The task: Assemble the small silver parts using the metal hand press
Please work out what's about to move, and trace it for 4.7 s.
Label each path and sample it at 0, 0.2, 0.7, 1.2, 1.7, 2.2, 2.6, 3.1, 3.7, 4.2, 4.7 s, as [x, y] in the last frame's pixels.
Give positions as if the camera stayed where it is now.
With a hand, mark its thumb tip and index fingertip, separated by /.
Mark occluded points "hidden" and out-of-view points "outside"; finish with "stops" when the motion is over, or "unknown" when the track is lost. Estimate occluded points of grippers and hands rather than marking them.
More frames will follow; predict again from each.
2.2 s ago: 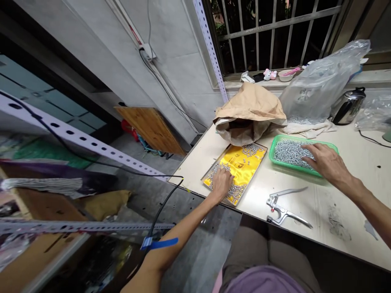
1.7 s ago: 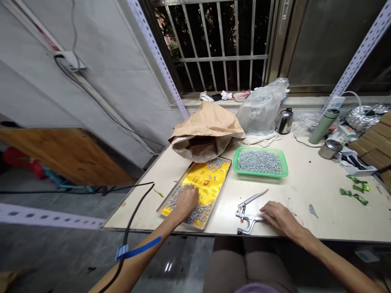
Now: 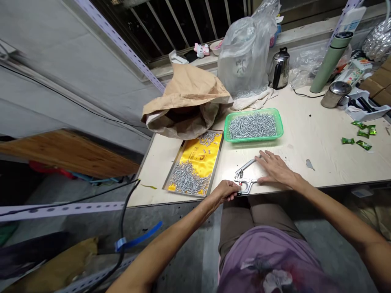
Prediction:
metal hand press pliers: [250, 181] [250, 181] [252, 179] [259, 177] [259, 176] [243, 182] [244, 183] [246, 179] stops
left hand: [244, 188]/[238, 191] [243, 188]/[238, 191] [247, 182]/[245, 177] [258, 184]/[258, 173] [259, 182]/[259, 171] [274, 199]/[270, 182] [273, 193]/[270, 179] [192, 169]/[193, 172] [196, 167]/[195, 170] [199, 168]/[198, 168] [226, 176]/[226, 177]
right hand: [256, 180]/[254, 161] [258, 183]/[253, 159] [260, 181]/[260, 173] [265, 183]/[263, 176] [265, 178]/[263, 172] [245, 172]/[244, 172] [225, 176]/[227, 179] [247, 134]/[246, 133] [255, 182]/[251, 184] [259, 183]/[256, 186] [258, 183]/[256, 185]

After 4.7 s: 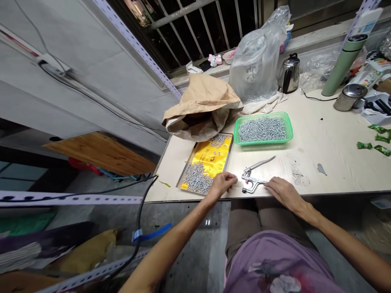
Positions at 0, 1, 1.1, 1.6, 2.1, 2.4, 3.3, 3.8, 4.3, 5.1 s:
metal hand press pliers: [255, 181] [256, 183] [256, 183] [255, 183] [255, 182] [263, 180] [264, 177] [251, 182] [251, 183] [246, 175]
left hand: [235, 178]/[234, 179] [248, 188]/[242, 192] [250, 189]/[243, 193] [249, 190]/[243, 194] [245, 184]/[244, 186] [261, 185]/[263, 171] [263, 181]/[261, 174] [281, 198]/[278, 182] [269, 192]/[275, 185] [204, 170]/[206, 174]
right hand: [267, 186]/[264, 188] [270, 185]/[264, 185] [269, 185]/[264, 185] [262, 188]/[256, 162] [265, 184]/[255, 167] [266, 187]/[258, 165] [267, 180]/[267, 174] [263, 159]/[262, 159] [239, 185]/[242, 188] [255, 157]/[253, 155]

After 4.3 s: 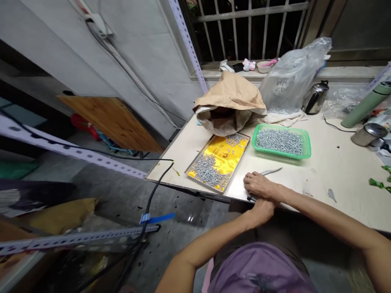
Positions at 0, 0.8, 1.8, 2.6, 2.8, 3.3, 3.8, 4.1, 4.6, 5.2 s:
metal hand press pliers: [259, 190] [258, 180] [260, 182] [260, 185] [261, 184] [270, 186] [270, 186] [272, 187] [258, 184] [261, 184]
left hand: [273, 203]/[279, 198] [214, 164]/[215, 169] [250, 184]/[246, 188] [256, 191]/[247, 193] [252, 189]/[245, 194] [268, 190]/[272, 176] [268, 188]/[267, 187] [269, 193]/[271, 186] [281, 198]/[279, 185] [277, 200]/[278, 191]
right hand: [247, 188]/[249, 192] [273, 165]/[269, 163] [277, 191]/[269, 186] [271, 192]/[268, 171] [271, 189]/[270, 177] [272, 193]/[270, 178] [272, 187]/[272, 189] [272, 195]/[273, 185] [263, 189]/[257, 183] [245, 179]/[246, 181]

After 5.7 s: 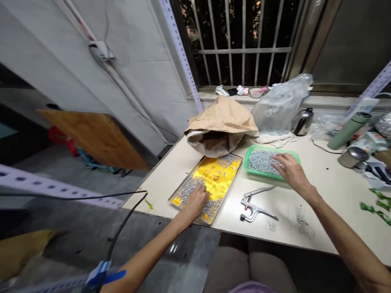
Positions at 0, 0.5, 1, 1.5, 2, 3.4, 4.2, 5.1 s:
metal hand press pliers: [255, 208] [256, 209] [257, 211] [256, 208] [255, 208] [255, 209] [255, 211] [255, 217]
left hand: [206, 194]/[206, 198] [205, 189]/[206, 192] [237, 208]/[235, 211] [235, 213]/[233, 218] [237, 209]/[239, 210] [249, 210]/[243, 213] [247, 216]/[244, 218] [250, 225]/[246, 226]
right hand: [272, 163]/[269, 159] [276, 217]/[271, 217] [267, 220]/[259, 218] [267, 216]/[261, 215] [266, 216]/[262, 211] [264, 218]/[262, 209] [260, 203]/[256, 200] [258, 198]/[257, 197]

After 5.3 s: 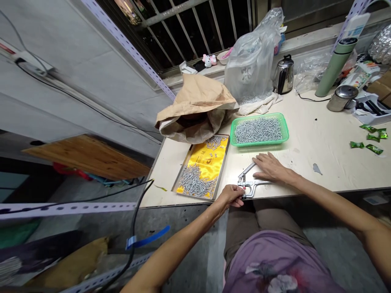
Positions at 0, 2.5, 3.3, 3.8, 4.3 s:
left hand: [246, 191]/[244, 193] [261, 185]/[260, 173] [275, 207]/[268, 188] [275, 203]/[268, 184] [206, 176]/[209, 179]
right hand: [254, 175]/[252, 160] [266, 183]/[263, 171] [241, 188]/[244, 189] [227, 172]/[228, 174] [252, 144]/[248, 137]

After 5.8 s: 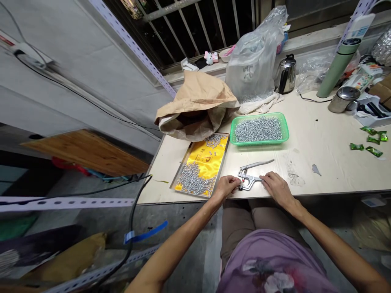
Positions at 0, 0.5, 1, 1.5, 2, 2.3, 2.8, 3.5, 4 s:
metal hand press pliers: [252, 178] [252, 179] [252, 179] [252, 184] [252, 184] [252, 184] [252, 183] [263, 181] [263, 183]
left hand: [242, 180]/[240, 183] [244, 181]/[241, 184] [243, 185]/[239, 187] [248, 192]/[240, 193] [247, 191]/[241, 193] [247, 191]/[241, 194] [244, 188]/[240, 194] [261, 188]/[262, 177] [262, 185]/[260, 181]
right hand: [263, 180]/[259, 177] [263, 180]/[259, 177] [263, 180]/[259, 178] [258, 174]/[255, 164] [257, 164]/[258, 165] [260, 188]/[259, 167] [262, 185]/[263, 176] [266, 187]/[264, 177] [265, 185]/[264, 182]

